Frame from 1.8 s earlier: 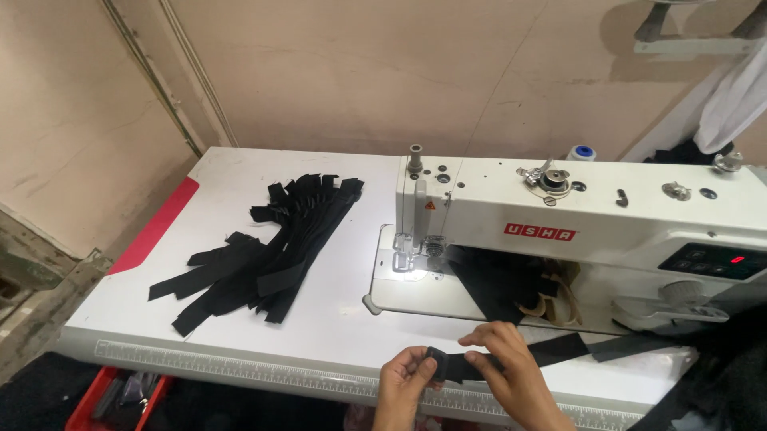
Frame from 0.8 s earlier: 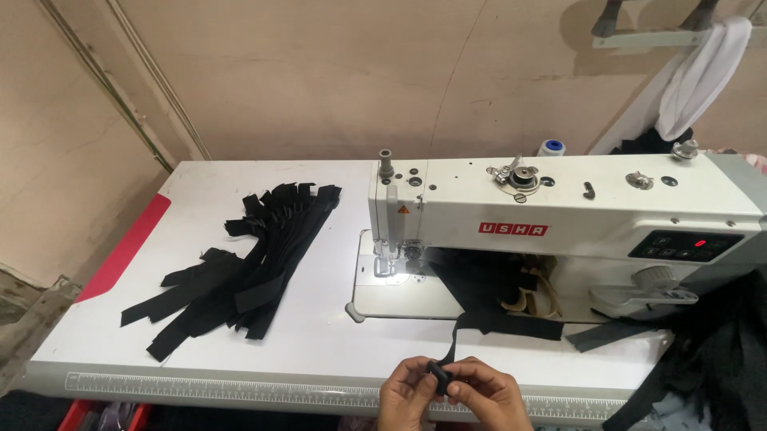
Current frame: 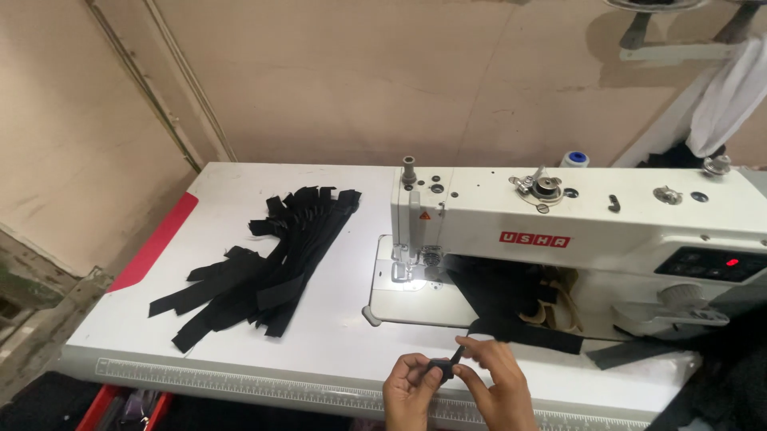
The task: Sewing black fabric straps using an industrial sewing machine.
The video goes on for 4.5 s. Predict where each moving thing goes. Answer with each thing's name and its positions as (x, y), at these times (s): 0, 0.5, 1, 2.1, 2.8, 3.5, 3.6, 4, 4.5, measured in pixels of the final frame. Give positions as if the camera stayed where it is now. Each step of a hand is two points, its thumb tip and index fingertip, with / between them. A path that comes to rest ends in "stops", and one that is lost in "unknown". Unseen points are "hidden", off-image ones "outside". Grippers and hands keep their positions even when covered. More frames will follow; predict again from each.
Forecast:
black fabric strap: (497, 329) (500, 313) (489, 297) (482, 297) hidden hidden hidden hidden hidden
black fabric strap: hidden hidden hidden hidden hidden (266, 239) (259, 228) (374, 304) (439, 380)
left hand: (437, 369)/(429, 363) (406, 295)/(400, 279) (401, 298)/(403, 287) (402, 292)/(405, 277) (293, 204)/(279, 198) (249, 222)/(246, 212) (242, 206)/(239, 192) (367, 297)/(386, 282) (428, 357)/(437, 338)
right hand: (455, 367)/(458, 337) (425, 293)/(424, 293) (416, 301)/(414, 290) (412, 291)/(418, 284) (438, 309)/(436, 296) (440, 309)/(437, 298) (439, 310)/(436, 299) (423, 327)/(415, 309) (439, 356)/(442, 352)

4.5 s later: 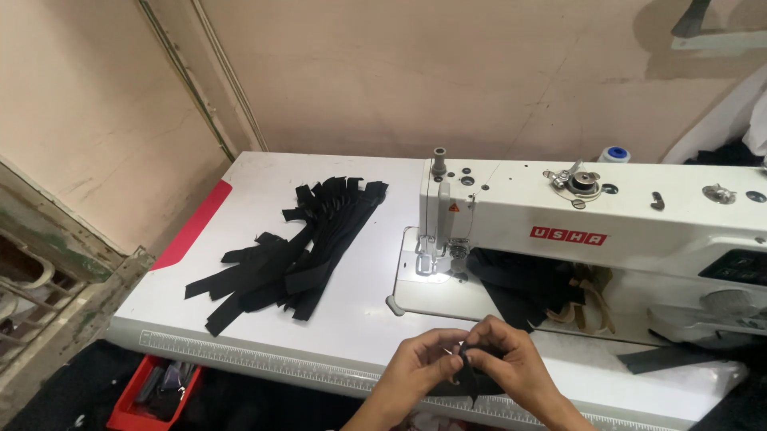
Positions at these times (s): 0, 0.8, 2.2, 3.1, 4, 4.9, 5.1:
black fabric strap: (467, 378) (508, 356) (529, 336) (543, 343) (527, 308) (516, 296) (516, 298)
left hand: (458, 354)/(467, 335) (446, 338)/(454, 339) (470, 370)/(468, 361) (437, 303)/(431, 297) (431, 287)/(434, 277) (431, 284)/(433, 271) (434, 281)/(433, 268)
right hand: (468, 354)/(471, 350) (517, 361)/(513, 343) (491, 374)/(487, 368) (459, 297)/(459, 294) (453, 293)/(449, 276) (444, 285)/(444, 277) (443, 283)/(446, 275)

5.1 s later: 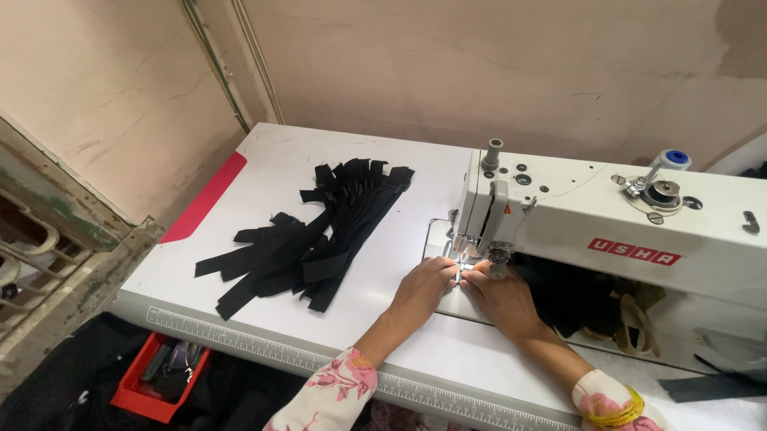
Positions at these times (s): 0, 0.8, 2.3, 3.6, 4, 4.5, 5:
black fabric strap: hidden hidden (501, 405) (544, 359) (578, 364) (568, 352) (568, 344)
left hand: (454, 283)/(456, 270) (386, 213)/(382, 211) (454, 332)/(476, 329) (461, 352)/(463, 344) (483, 368)/(485, 361) (488, 372)/(493, 358) (490, 375)/(485, 365)
right hand: (464, 287)/(468, 278) (481, 295)/(478, 282) (478, 347)/(476, 341) (557, 353)/(552, 345) (518, 380)/(506, 372) (513, 380)/(502, 373) (505, 381)/(500, 369)

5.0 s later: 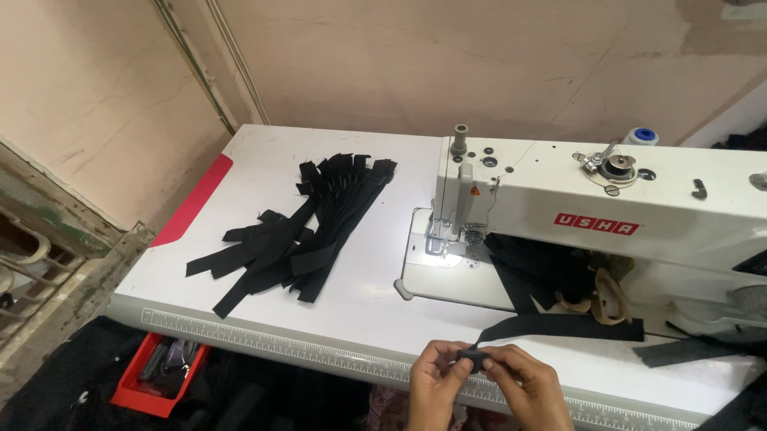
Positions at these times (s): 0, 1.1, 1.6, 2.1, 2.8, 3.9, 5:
black fabric strap: (545, 326) (545, 325) (543, 321) (545, 310) (545, 300) (542, 293) (553, 298)
left hand: (470, 360)/(466, 351) (458, 346)/(452, 339) (456, 340)/(451, 334) (440, 274)/(432, 264) (436, 272)/(439, 259) (431, 257)/(431, 246) (464, 333)/(471, 338)
right hand: (487, 366)/(482, 354) (476, 346)/(475, 338) (471, 338)/(469, 317) (459, 270)/(459, 266) (450, 272)/(449, 264) (451, 262)/(451, 254) (473, 345)/(463, 308)

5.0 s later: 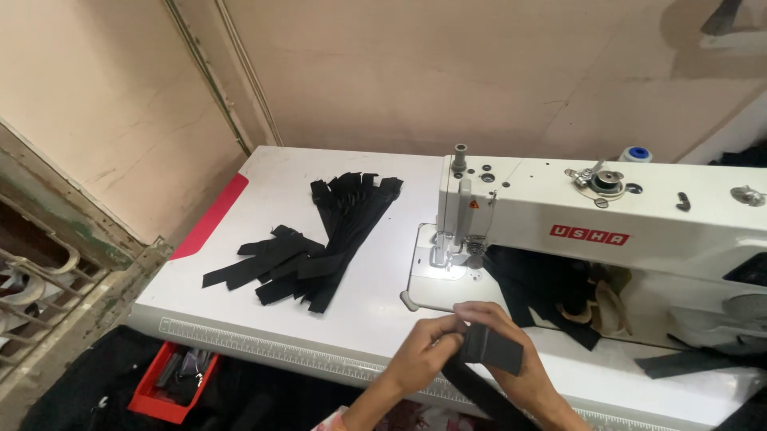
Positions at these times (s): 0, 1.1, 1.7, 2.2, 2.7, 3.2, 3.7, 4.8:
black fabric strap: (473, 383) (510, 399) (524, 353) (545, 340) (545, 333) (534, 322) (558, 322) (545, 302)
left hand: (461, 340)/(468, 345) (472, 359)/(474, 350) (437, 340)/(442, 338) (447, 349)/(451, 344) (460, 355)/(466, 348) (471, 368)/(465, 359) (459, 326)/(454, 323) (441, 281)/(444, 268)
right hand: (468, 351)/(459, 315) (484, 360)/(481, 341) (537, 351)/(538, 342) (478, 357)/(469, 347) (486, 369)/(479, 357) (486, 366)/(479, 360) (474, 324)/(473, 315) (455, 282)/(455, 271)

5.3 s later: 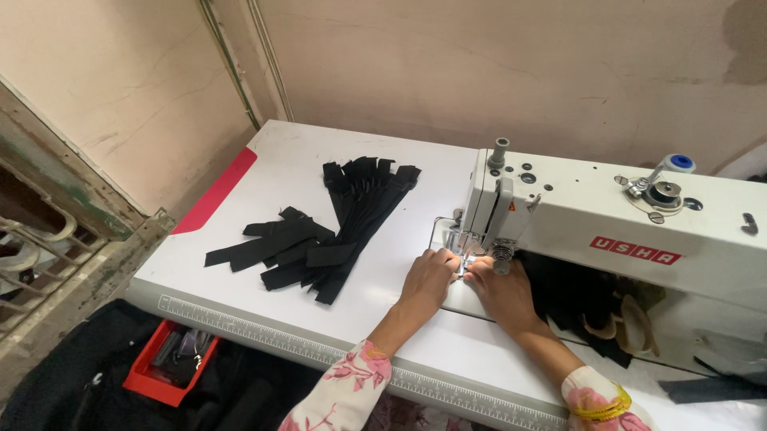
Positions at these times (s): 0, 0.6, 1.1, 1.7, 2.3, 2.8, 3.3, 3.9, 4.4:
black fabric strap: hidden (273, 237) (299, 214) (466, 345) (503, 408) (510, 422) (520, 429) (569, 370) (567, 349)
left hand: (456, 277)/(459, 264) (354, 221)/(348, 208) (300, 193)/(296, 196) (482, 384)/(491, 376) (481, 376)/(503, 375) (483, 387)/(490, 380) (484, 391)/(486, 378) (498, 384)/(504, 380) (499, 390)/(507, 382)
right hand: (466, 278)/(476, 275) (508, 319)/(505, 304) (514, 321)/(512, 306) (501, 344)/(472, 339) (513, 417)/(509, 397) (514, 399)/(502, 382) (522, 398)/(512, 387) (556, 381)/(559, 364) (527, 392)/(523, 386)

